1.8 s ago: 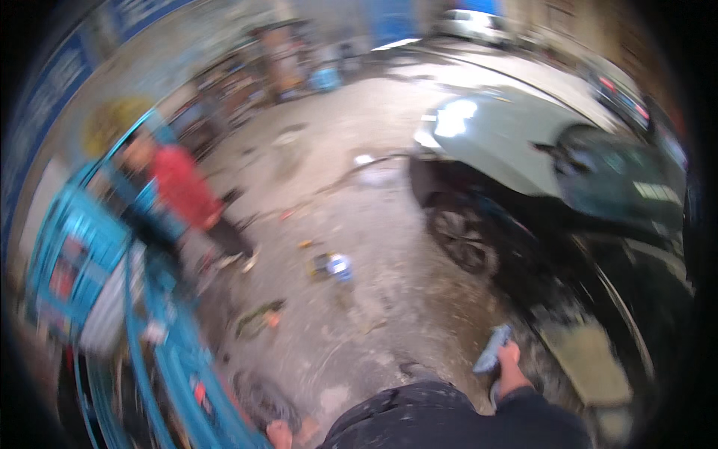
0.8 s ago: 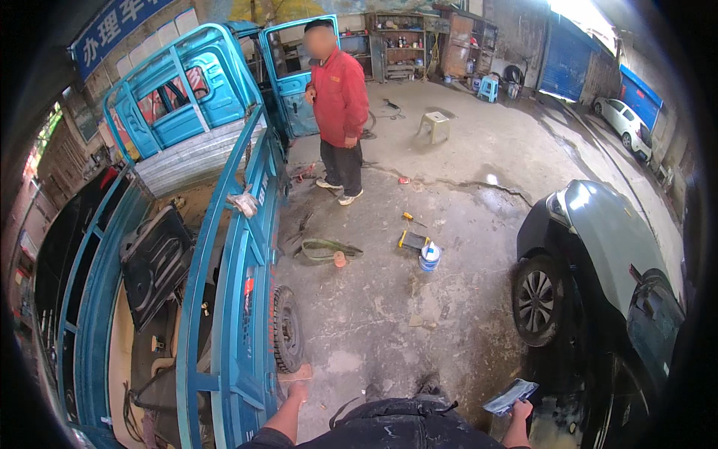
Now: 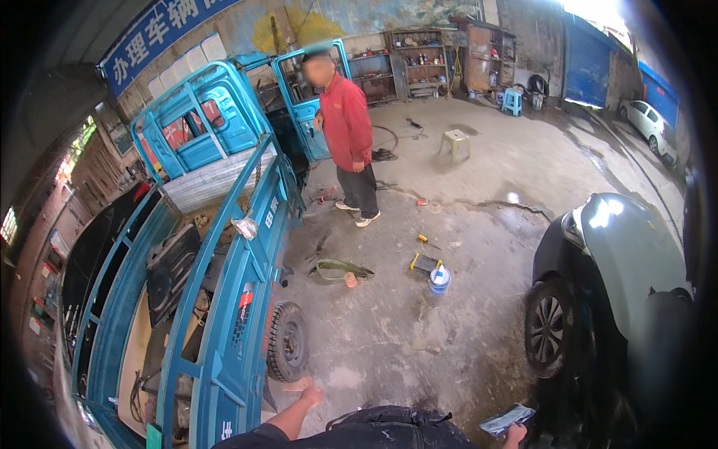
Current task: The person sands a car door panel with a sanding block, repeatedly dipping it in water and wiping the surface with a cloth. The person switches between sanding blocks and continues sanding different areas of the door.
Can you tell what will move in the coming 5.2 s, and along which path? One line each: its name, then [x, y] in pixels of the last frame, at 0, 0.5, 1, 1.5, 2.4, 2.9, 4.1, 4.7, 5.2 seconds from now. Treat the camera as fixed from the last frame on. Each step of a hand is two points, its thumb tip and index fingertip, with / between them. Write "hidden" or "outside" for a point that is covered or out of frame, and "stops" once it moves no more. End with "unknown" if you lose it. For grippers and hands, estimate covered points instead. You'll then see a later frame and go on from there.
black sandpaper sheet: [507, 420] [504, 411] [488, 406] [457, 364] [425, 412] [434, 429] [464, 429] [454, 440] [451, 442]
left hand: [323, 394]/[319, 394] [328, 378]/[326, 383] [362, 340]/[360, 341] [420, 340]/[422, 344] [408, 410]/[420, 409] [426, 417]/[432, 416] [457, 423]/[475, 405] [463, 432]/[471, 429] [460, 433]/[464, 433]
right hand: [511, 423]/[514, 424] [511, 416]/[514, 417] [489, 410]/[508, 403] [464, 376]/[483, 364] [418, 437]/[457, 424] [404, 444]/[455, 438] [449, 444]/[446, 436] outside/[465, 447] [453, 448]/[465, 448]

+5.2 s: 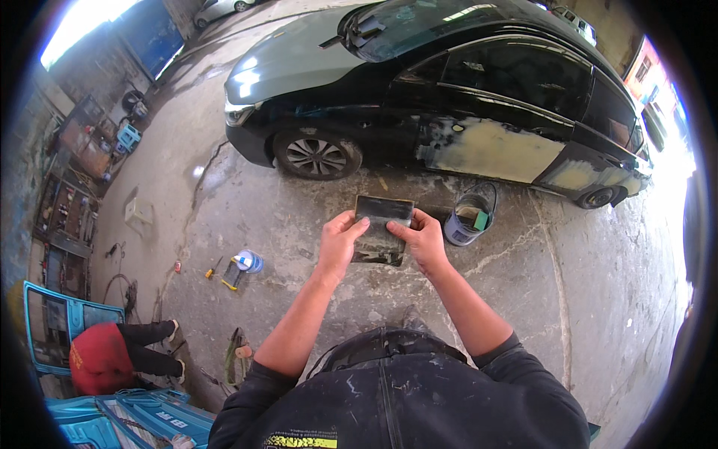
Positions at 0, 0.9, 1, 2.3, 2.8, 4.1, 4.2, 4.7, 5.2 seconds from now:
black sandpaper sheet: [381, 229] [385, 232] [385, 232] [386, 239] [413, 237] [422, 214] [413, 204] [423, 198] [444, 164]
left hand: [367, 220]/[370, 216] [367, 218]/[371, 218] [367, 218]/[370, 218] [372, 227]/[365, 226] [402, 230]/[395, 216] [418, 208]/[414, 196] [409, 200]/[405, 189] [417, 190]/[414, 183] [441, 154]/[435, 145]
right hand: [389, 225]/[392, 215] [392, 224]/[396, 216] [391, 225]/[395, 216] [399, 227]/[402, 229] [425, 228]/[426, 230] [446, 194]/[442, 202] [438, 190]/[435, 199] [444, 191]/[443, 201] [461, 167]/[459, 173]

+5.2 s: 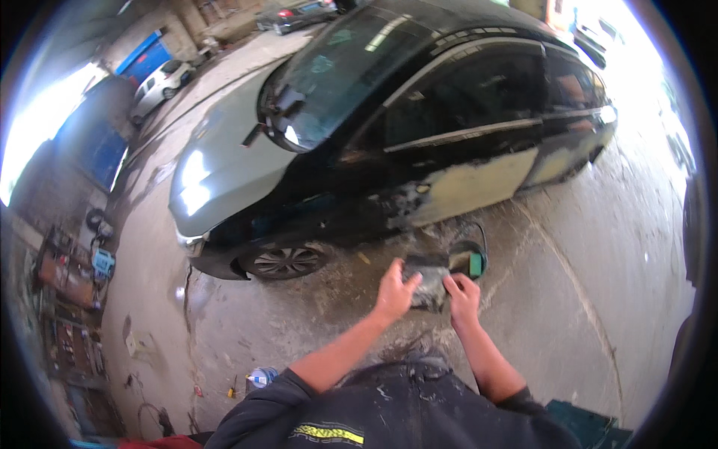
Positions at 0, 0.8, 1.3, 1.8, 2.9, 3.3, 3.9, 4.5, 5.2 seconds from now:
black sandpaper sheet: [426, 283] [439, 233] [450, 249] [474, 288] [450, 340] [480, 331] [542, 326] [546, 336] [533, 338]
green sanding block: hidden hidden [464, 271] [464, 271] [455, 278] [466, 257] [533, 300] hidden hidden
left hand: [420, 276]/[409, 262] [438, 228]/[436, 219] [449, 243]/[450, 236] [462, 270]/[457, 268] [452, 279]/[448, 275] [470, 258]/[466, 257] [546, 294]/[537, 311] [572, 310]/[553, 338] [549, 327]/[540, 337]
right hand: [446, 278]/[446, 283] [454, 245]/[450, 254] [456, 265]/[452, 273] [475, 305]/[469, 310] [445, 347]/[442, 347] [468, 339]/[465, 339] [522, 339]/[517, 339] [525, 353]/[518, 352] [545, 358]/[536, 359]

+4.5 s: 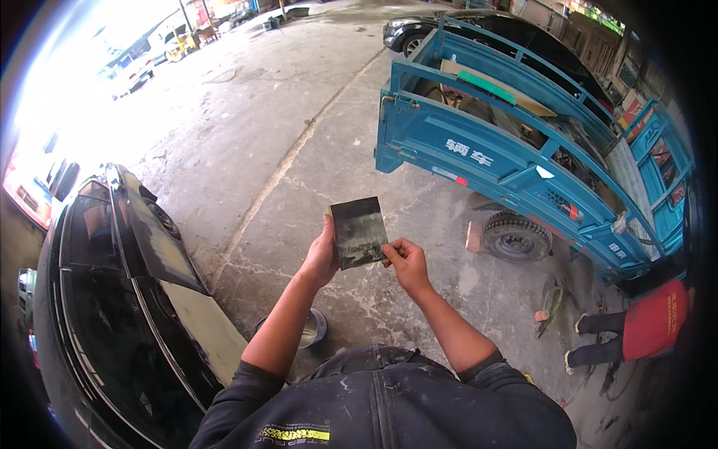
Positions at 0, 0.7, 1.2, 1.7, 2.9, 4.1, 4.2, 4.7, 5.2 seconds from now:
black sandpaper sheet: [359, 232] [370, 248] [370, 249] [375, 245] [362, 248] [361, 257] [362, 258] [378, 249] [379, 257]
left hand: [327, 215]/[356, 221] [355, 236]/[364, 238] [353, 235]/[364, 238] [353, 227]/[367, 235] [333, 229]/[355, 236] [337, 236]/[375, 246] [340, 235]/[374, 248] [385, 273]/[364, 243] [391, 268]/[368, 262]
right hand: [383, 246]/[384, 252] [384, 225]/[385, 232] [386, 227]/[386, 234] [389, 222]/[391, 237] [381, 223]/[361, 229] [374, 231]/[351, 223] [374, 231]/[353, 224] [374, 227]/[372, 232] [367, 241]/[382, 239]

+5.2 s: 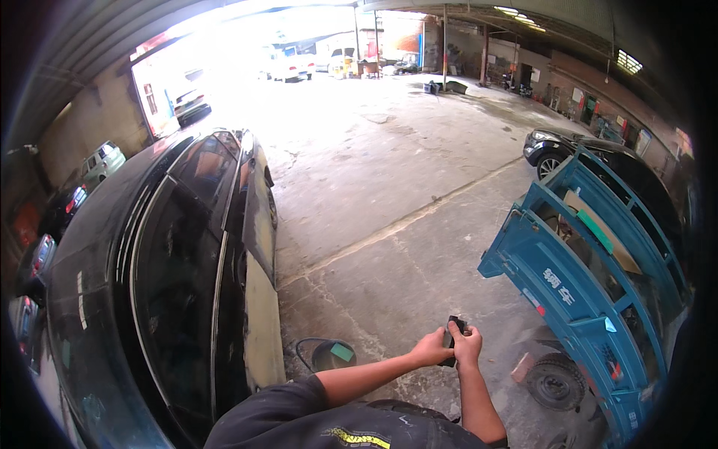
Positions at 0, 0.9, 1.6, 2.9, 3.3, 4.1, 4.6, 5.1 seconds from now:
black sandpaper sheet: [452, 339] [445, 328] [451, 330] [482, 351] [448, 363] [382, 384] [333, 423] [328, 407]
left hand: [458, 352]/[442, 339] [447, 326]/[450, 325] [452, 328]/[453, 326] [484, 356]/[487, 349] [449, 364]/[450, 354] [382, 399]/[370, 394] [335, 440]/[333, 426] [339, 422]/[330, 415]
right hand: [450, 322]/[461, 327] [457, 329]/[454, 329] [462, 333]/[461, 339] [490, 357]/[489, 359] [457, 360]/[457, 356] [370, 395]/[378, 385] [335, 412]/[328, 417] [327, 389]/[324, 402]

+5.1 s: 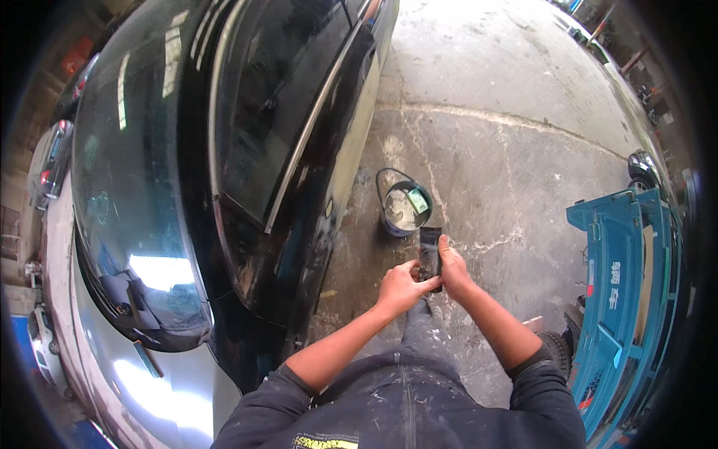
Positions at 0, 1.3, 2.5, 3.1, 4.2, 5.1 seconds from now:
black sandpaper sheet: [430, 256] [494, 316] [402, 294] [332, 230] [336, 195] [341, 169]
off-white cloth: [398, 209] [397, 233] [297, 166] [280, 201] [284, 214] [287, 214]
left hand: [440, 281]/[422, 267] [401, 224]/[394, 227] [327, 174]/[311, 146] [289, 212]/[294, 201] [279, 231]/[300, 214] [285, 231]/[297, 219]
right hand: [444, 234]/[422, 248] [497, 304]/[493, 316] [410, 280]/[404, 275] [332, 227]/[335, 220] [333, 186]/[336, 187] [339, 170]/[339, 172]

